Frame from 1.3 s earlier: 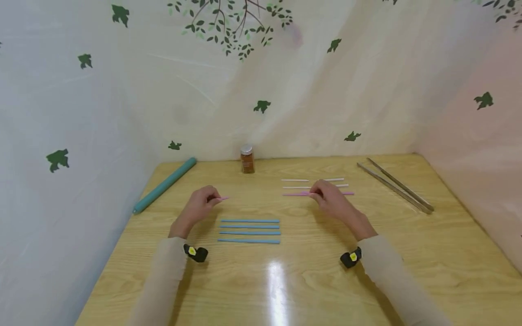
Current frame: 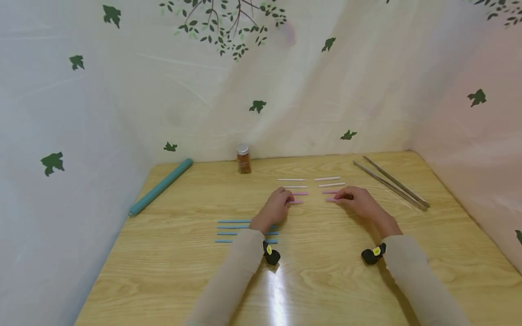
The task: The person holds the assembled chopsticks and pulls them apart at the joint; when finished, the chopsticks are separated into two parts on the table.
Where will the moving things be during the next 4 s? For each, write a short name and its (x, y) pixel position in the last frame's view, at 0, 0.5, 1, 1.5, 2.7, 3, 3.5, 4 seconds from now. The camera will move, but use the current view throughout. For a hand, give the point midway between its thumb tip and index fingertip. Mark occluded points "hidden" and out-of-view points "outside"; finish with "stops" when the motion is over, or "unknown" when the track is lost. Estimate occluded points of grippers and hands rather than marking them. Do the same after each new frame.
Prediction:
blue chopstick half: (232, 222) (232, 222) (232, 222) (232, 222) (232, 222) (232, 222) (236, 221) (243, 214)
left hand: (293, 202) (297, 202) (298, 201) (297, 199) (234, 205) (231, 216) (233, 220) (243, 214)
right hand: (337, 201) (336, 201) (337, 200) (337, 197) (284, 206) (277, 214) (273, 221) (277, 213)

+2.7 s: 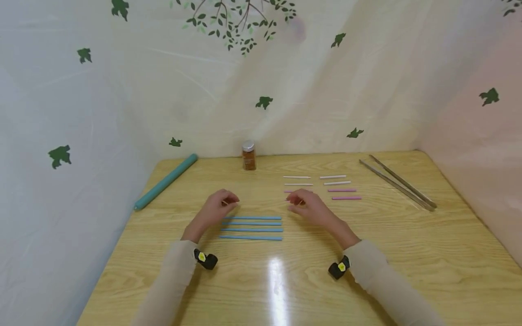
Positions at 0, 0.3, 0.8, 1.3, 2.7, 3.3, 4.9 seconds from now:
blue chopstick half: (238, 218) (238, 218) (241, 218) (249, 211) (262, 207) (263, 207) (228, 196)
blue chopstick half: (268, 218) (268, 218) (269, 218) (275, 211) (285, 208) (286, 207) (339, 193)
left hand: (239, 202) (236, 213) (238, 217) (248, 211) (271, 209) (270, 207) (236, 200)
right hand: (289, 204) (282, 212) (278, 218) (283, 211) (280, 210) (284, 209) (335, 196)

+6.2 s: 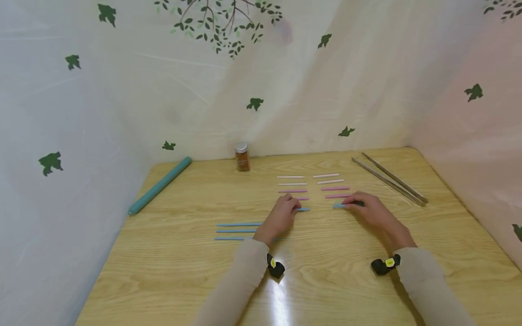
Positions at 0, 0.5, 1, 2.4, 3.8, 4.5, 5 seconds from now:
blue chopstick half: (231, 225) (231, 225) (231, 225) hidden (234, 225) (247, 214) (249, 213)
blue chopstick half: (255, 224) (255, 224) (255, 224) (255, 224) (259, 225) (268, 212) (267, 213)
left hand: (300, 209) (300, 208) (300, 208) (269, 201) (231, 224) (248, 216) (257, 215)
right hand: (344, 205) (342, 204) (342, 204) (321, 199) (270, 225) (271, 211) (262, 215)

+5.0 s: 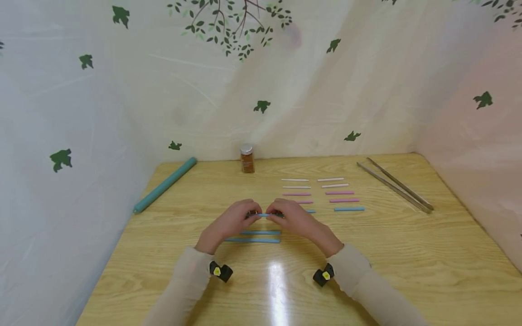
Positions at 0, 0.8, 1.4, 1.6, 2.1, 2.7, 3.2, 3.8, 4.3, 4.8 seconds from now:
blue chopstick half: (254, 215) (233, 207) (252, 209) (258, 209) (282, 213) (300, 222) (305, 224) stops
blue chopstick half: (274, 215) (299, 205) (303, 204) (314, 204) (343, 209) (357, 214) (355, 219) stops
left hand: (262, 217) (238, 208) (256, 209) (262, 209) (283, 213) (301, 220) (305, 222) (305, 220) (306, 220) (300, 217)
right hand: (267, 217) (293, 207) (302, 204) (311, 205) (339, 208) (355, 215) (352, 220) (350, 219) (350, 219) (344, 212)

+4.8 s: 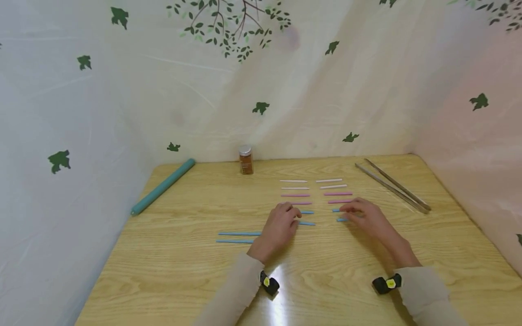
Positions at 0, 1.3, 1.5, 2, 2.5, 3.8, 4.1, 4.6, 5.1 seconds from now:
blue chopstick half: (234, 234) (234, 234) (234, 234) (237, 235) (243, 230) (256, 223) stops
blue chopstick half: (264, 235) (264, 235) (264, 235) (262, 237) (268, 232) (279, 224) stops
left hand: (299, 218) (233, 229) (232, 233) (233, 234) (243, 230) (263, 224) stops
right hand: (343, 213) (279, 222) (273, 229) (271, 235) (274, 230) (274, 224) (276, 224) (279, 223) (279, 221)

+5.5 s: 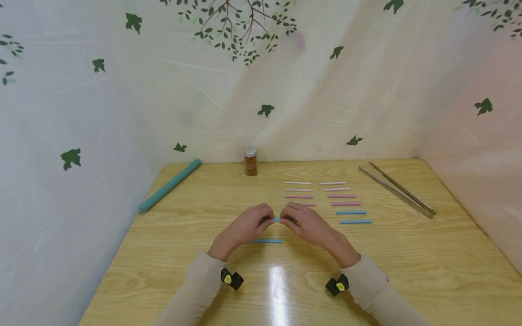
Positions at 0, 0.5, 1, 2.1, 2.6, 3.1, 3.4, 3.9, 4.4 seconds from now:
blue chopstick half: (267, 219) (240, 208) (277, 224) (310, 236) (310, 236) (305, 236) stops
blue chopstick half: (285, 219) (324, 209) (351, 220) (358, 232) (358, 231) (362, 231) stops
left hand: (275, 222) (244, 210) (282, 224) (310, 234) (311, 233) (287, 224) (264, 225) (238, 238) (241, 242)
right hand: (281, 222) (318, 212) (345, 219) (356, 232) (356, 231) (328, 219) (303, 216) (273, 230) (268, 242)

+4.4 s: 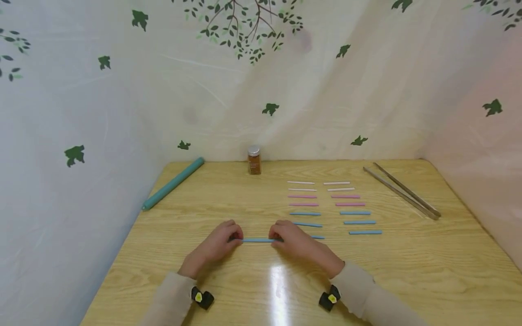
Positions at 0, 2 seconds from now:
blue chopstick half: (244, 241) (233, 220)
blue chopstick half: (269, 241) (330, 214)
left hand: (244, 240) (237, 222)
right hand: (271, 241) (319, 215)

